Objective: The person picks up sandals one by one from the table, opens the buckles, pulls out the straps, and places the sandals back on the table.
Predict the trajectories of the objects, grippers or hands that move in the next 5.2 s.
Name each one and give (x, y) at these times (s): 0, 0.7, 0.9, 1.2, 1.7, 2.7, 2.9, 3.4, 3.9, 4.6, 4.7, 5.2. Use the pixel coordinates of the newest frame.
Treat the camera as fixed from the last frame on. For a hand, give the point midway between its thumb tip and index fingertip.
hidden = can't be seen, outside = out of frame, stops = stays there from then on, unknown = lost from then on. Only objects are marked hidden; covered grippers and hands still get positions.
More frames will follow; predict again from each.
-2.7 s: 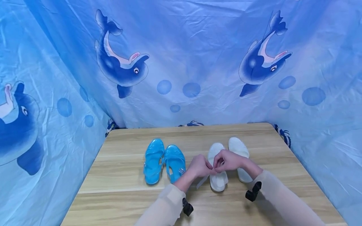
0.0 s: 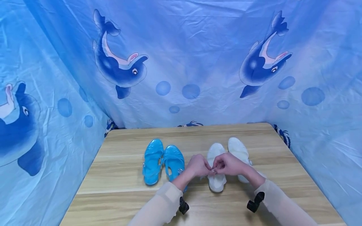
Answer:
left hand: (210, 175) (210, 175) (211, 175) (210, 176) (210, 176) (210, 175) (210, 176) (210, 177) (210, 178) (210, 178) (210, 178) (210, 165)
right hand: (212, 172) (211, 172) (211, 172) (213, 173) (212, 174) (212, 174) (212, 175) (212, 175) (212, 175) (212, 176) (213, 176) (208, 166)

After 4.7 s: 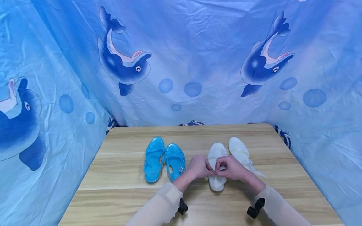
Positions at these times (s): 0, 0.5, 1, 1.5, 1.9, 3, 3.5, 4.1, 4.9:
left hand: (211, 175) (211, 163) (208, 152) (213, 168) (215, 171) (213, 170) stops
right hand: (213, 174) (209, 163) (203, 163) (215, 170) stops

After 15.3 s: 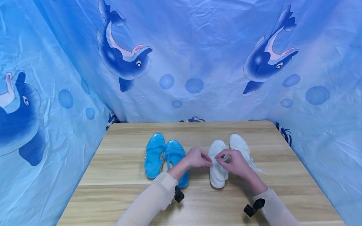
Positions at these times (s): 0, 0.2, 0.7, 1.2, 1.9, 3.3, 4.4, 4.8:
white jelly sandal: (218, 164) (219, 164) (218, 164) (218, 164) (219, 163) (201, 152) stops
white jelly sandal: (244, 155) (244, 155) (244, 155) (244, 155) (243, 156) (242, 157) (233, 153) (227, 158)
left hand: (210, 165) (209, 157) (203, 147) (211, 156) (222, 168) (198, 157) (205, 153) (211, 156)
right hand: (213, 161) (210, 155) (208, 148) (221, 161) (240, 162) (242, 152) (231, 157) (224, 163)

